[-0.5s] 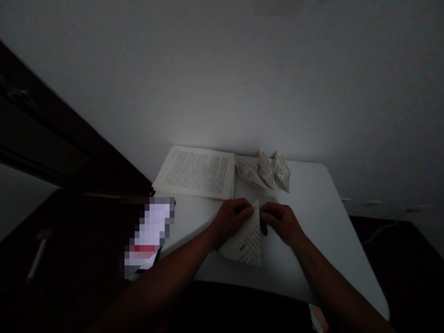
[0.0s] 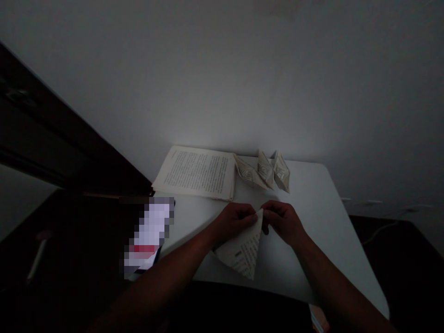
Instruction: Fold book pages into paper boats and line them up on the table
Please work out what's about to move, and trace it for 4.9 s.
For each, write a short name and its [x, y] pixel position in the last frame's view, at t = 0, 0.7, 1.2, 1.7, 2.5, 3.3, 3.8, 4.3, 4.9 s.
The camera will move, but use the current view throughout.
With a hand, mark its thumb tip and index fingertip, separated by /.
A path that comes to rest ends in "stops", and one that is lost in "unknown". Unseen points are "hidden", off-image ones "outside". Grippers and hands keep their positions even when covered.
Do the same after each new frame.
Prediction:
partly folded book page: [243, 248] [246, 246] [247, 243] [248, 243] [245, 232] [263, 217] [263, 219] [259, 217] [254, 223]
left hand: [258, 217]/[253, 225] [257, 216]/[252, 224] [259, 216]/[254, 223] [258, 214]/[253, 222] [248, 200]/[245, 209] [256, 214]/[251, 215] [258, 216]/[255, 218] [256, 216]/[253, 205] [258, 223]/[258, 204]
right hand: [263, 213]/[261, 215] [261, 217]/[261, 215] [260, 226]/[260, 215] [262, 220]/[264, 219] [259, 216]/[257, 211] [271, 203]/[271, 196] [271, 203]/[270, 196] [269, 203]/[267, 197] [263, 208]/[258, 201]

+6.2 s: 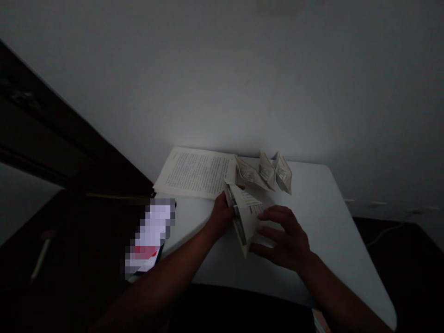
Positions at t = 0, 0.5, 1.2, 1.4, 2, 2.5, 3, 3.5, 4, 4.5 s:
partly folded book page: [245, 216] [246, 211] [251, 204] [250, 204] [250, 202] [248, 203] [253, 202] [258, 211] [246, 210] [247, 225]
left hand: [246, 208]/[242, 191] [245, 204]/[239, 191] [240, 198]/[240, 190] [233, 192]/[235, 187] [229, 190]/[231, 193] [232, 196]/[236, 188] [253, 216]/[258, 204] [254, 214]/[260, 207] [242, 195]/[241, 201] [254, 214]/[241, 223]
right hand: [256, 247]/[257, 231] [264, 238]/[261, 237] [273, 226]/[274, 220] [272, 226]/[273, 222] [268, 222]/[269, 214] [264, 215]/[268, 228] [260, 214]/[261, 228] [268, 214]/[264, 231] [268, 229]/[274, 212] [259, 228]/[258, 226]

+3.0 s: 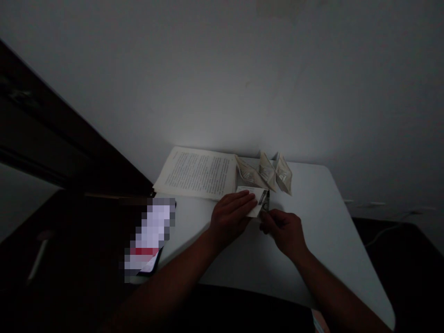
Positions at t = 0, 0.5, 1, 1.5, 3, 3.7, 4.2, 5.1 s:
partly folded book page: [253, 202] [259, 210] [246, 210] [248, 224] [254, 240] stops
left hand: [253, 216]/[259, 204] [254, 214]/[261, 207] [243, 195]/[242, 201] [255, 213]/[241, 223] [257, 228]/[252, 232] [257, 227]/[249, 232] [259, 229]/[245, 235] [258, 227]/[256, 233]
right hand: [261, 214]/[262, 228] [269, 214]/[265, 231] [269, 228]/[274, 212] [259, 227]/[258, 226] [259, 220]/[263, 220] [259, 218]/[255, 217] [257, 218]/[257, 223] [258, 218]/[254, 219]

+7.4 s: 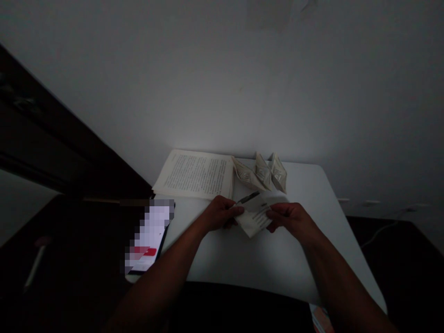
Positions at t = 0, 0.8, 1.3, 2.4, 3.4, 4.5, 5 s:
left hand: [245, 210]/[236, 221] [242, 221]/[237, 231] [243, 221]/[237, 232] [236, 221]/[227, 234] [240, 226]/[248, 219] [240, 228]/[255, 208] [241, 231]/[258, 214]
right hand: [268, 214]/[261, 214] [266, 216]/[271, 215] [248, 218]/[251, 221] [244, 217]/[248, 219] [250, 223]/[245, 220] [254, 201]/[257, 206] [250, 200]/[258, 205]

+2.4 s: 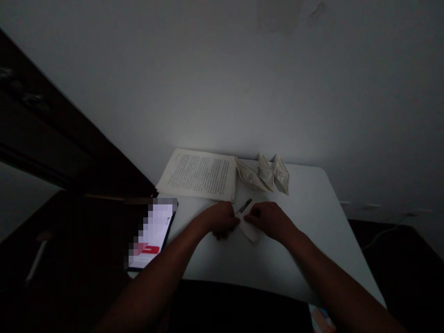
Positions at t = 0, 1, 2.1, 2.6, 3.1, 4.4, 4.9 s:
left hand: [238, 222]/[229, 234] [243, 226]/[250, 220] [242, 228]/[258, 209] [243, 231]/[260, 215] [244, 230]/[261, 217] [241, 227]/[253, 214] [241, 227]/[252, 216]
right hand: [247, 217]/[250, 220] [252, 223]/[248, 220] [256, 202]/[259, 207] [253, 200]/[260, 206] [259, 208]/[271, 217] [267, 222]/[272, 224] [257, 223]/[262, 225]

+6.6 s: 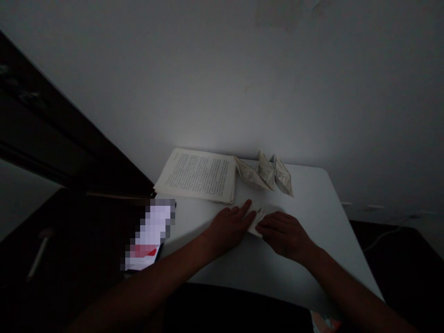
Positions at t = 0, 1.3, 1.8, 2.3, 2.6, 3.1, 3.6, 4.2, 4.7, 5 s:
partly folded book page: [255, 221] [260, 222] [260, 228] [260, 231] [259, 232] [257, 231] [257, 232] [257, 230] [257, 228] [254, 220]
left hand: [244, 226]/[255, 214] [257, 225]/[246, 235] [260, 207]/[255, 214] [258, 209]/[257, 215] [258, 210]/[256, 216] [256, 210]/[252, 217] [256, 210]/[255, 215] [258, 206]/[254, 215] [257, 203]/[251, 212] [250, 197]/[245, 205]
right hand: [263, 234]/[256, 233] [265, 213]/[265, 214] [262, 208]/[261, 212] [261, 212]/[259, 215] [261, 213]/[260, 216] [260, 213]/[258, 217] [259, 212]/[258, 216] [261, 211]/[260, 215] [262, 209]/[261, 212] [272, 204]/[266, 213]

